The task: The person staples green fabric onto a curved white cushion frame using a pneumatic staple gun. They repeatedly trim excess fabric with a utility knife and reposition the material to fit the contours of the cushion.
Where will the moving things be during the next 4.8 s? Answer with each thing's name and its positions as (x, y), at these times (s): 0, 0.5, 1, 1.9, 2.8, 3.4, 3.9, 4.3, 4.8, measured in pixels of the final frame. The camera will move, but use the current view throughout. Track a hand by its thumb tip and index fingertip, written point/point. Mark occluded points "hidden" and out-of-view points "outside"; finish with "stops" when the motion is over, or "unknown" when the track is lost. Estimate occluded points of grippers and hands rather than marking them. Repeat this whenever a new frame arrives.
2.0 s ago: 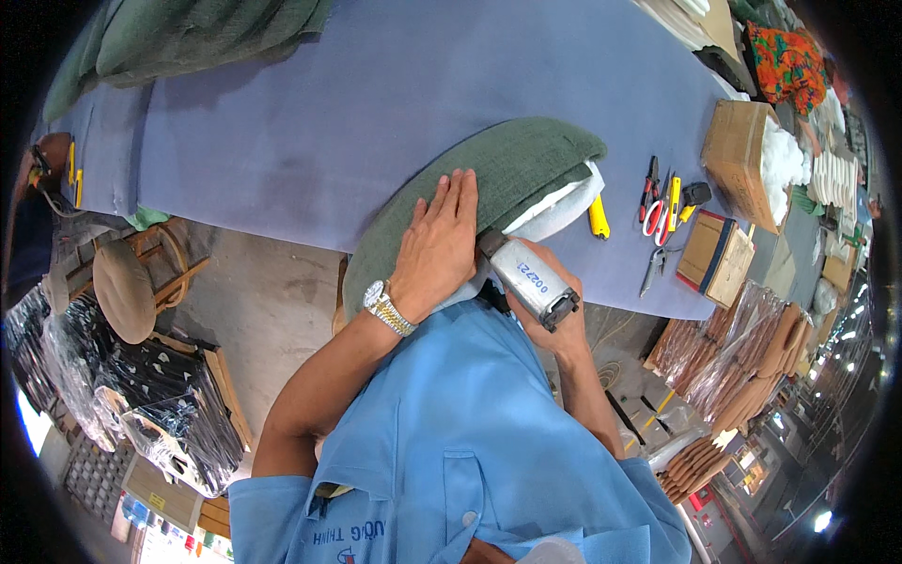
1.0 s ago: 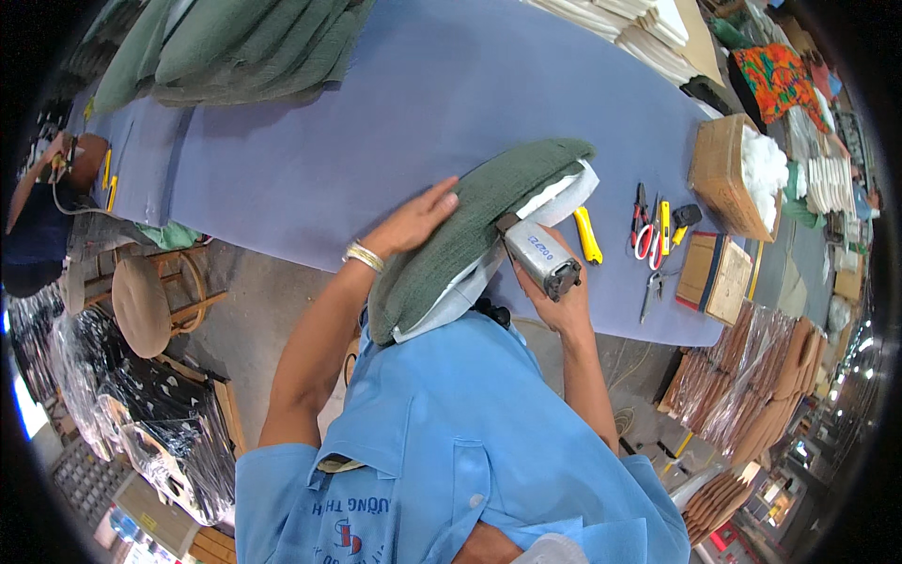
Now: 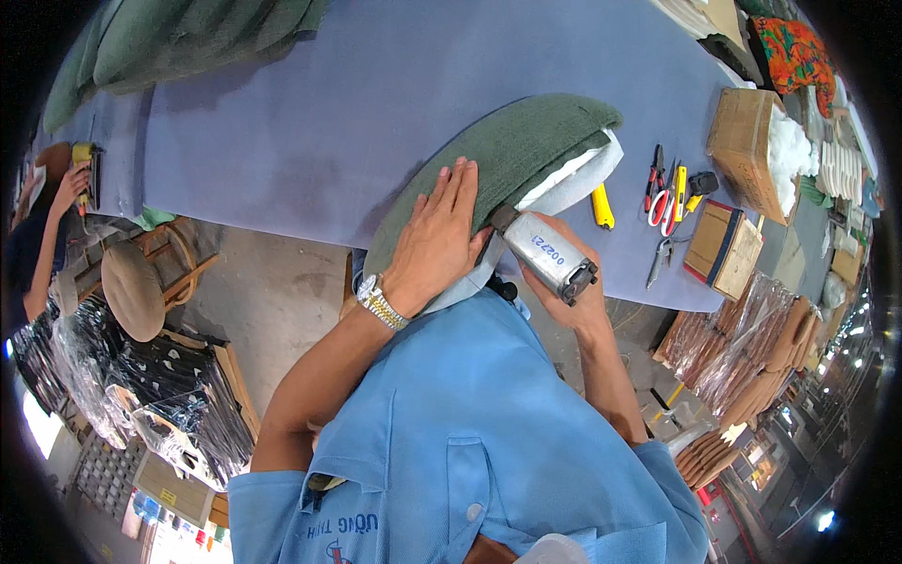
green fabric-covered curved cushion: (490, 176) (487, 178) (488, 180) (487, 189) (483, 180) (484, 183) (482, 188) (459, 154) (462, 174)
silver pneumatic staple gun: (544, 254) (535, 260) (535, 266) (527, 262) (521, 273) (517, 279) (509, 288) (461, 261) (521, 239)
left hand: (476, 232)/(467, 162) (472, 230)/(465, 159) (468, 233)/(466, 161) (470, 243)/(457, 174) (457, 249)/(448, 176) (455, 252)/(450, 176) (452, 251)/(449, 179) (425, 241)/(397, 166) (433, 209)/(424, 165)
right hand: (523, 272)/(527, 217) (516, 273)/(521, 223) (514, 282)/(521, 231) (506, 275)/(513, 228) (501, 286)/(504, 237) (494, 294)/(499, 243) (490, 300)/(490, 248) (459, 281)/(446, 222) (503, 265)/(494, 218)

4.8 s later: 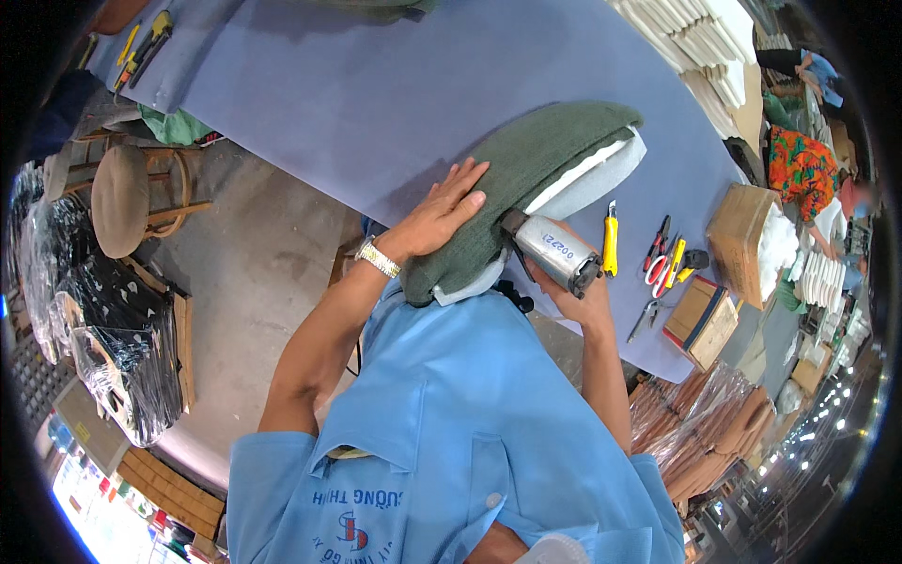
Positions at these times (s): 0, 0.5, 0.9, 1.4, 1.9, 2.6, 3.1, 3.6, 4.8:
silver pneumatic staple gun: (552, 252) (532, 276) (533, 278) (530, 283) (527, 286) (531, 270) (517, 279) (514, 291) (504, 303)
left hand: (482, 203)/(479, 166) (476, 245)/(469, 172) (474, 249)/(471, 178) (478, 253)/(473, 180) (472, 251)/(470, 177) (461, 216)/(462, 181) (460, 259)/(449, 193) (452, 264)/(449, 196) (448, 265)/(448, 192)
right hand: (530, 272)/(534, 228) (514, 280)/(522, 232) (512, 287)/(519, 235) (512, 292)/(516, 244) (507, 300)/(512, 247) (513, 288)/(512, 238) (501, 295)/(507, 243) (496, 306)/(499, 250) (488, 317)/(490, 260)

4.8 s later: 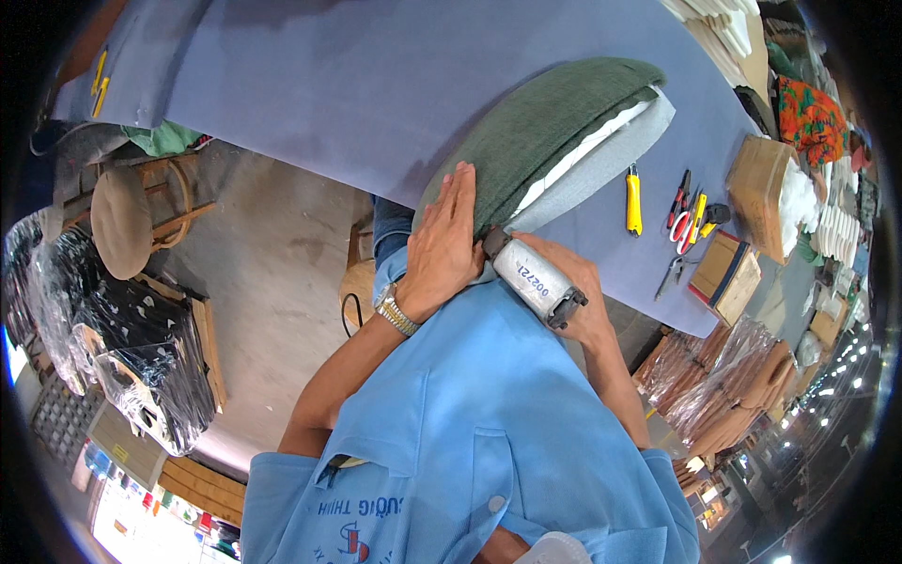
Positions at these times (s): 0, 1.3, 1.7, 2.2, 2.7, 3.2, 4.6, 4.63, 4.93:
green fabric-covered curved cushion: (540, 144) (532, 150) (532, 152) (534, 153) (528, 160) (531, 158) (534, 162) (534, 162) (545, 158)
silver pneumatic staple gun: (536, 278) (527, 285) (522, 284) (517, 298) (514, 280) (511, 292) (524, 281) (523, 282) (584, 274)
left hand: (473, 241)/(465, 165) (460, 261)/(452, 187) (459, 260)/(453, 187) (458, 264)/(454, 190) (457, 263)/(443, 186) (450, 267)/(449, 200) (460, 271)/(472, 194) (461, 271)/(472, 194) (473, 265)/(470, 192)
right hand: (520, 293)/(517, 235) (509, 299)/(508, 244) (502, 298)/(506, 246) (503, 308)/(498, 254) (493, 298)/(493, 244) (490, 304)/(488, 251) (505, 301)/(503, 244) (507, 302)/(505, 245) (566, 295)/(575, 253)

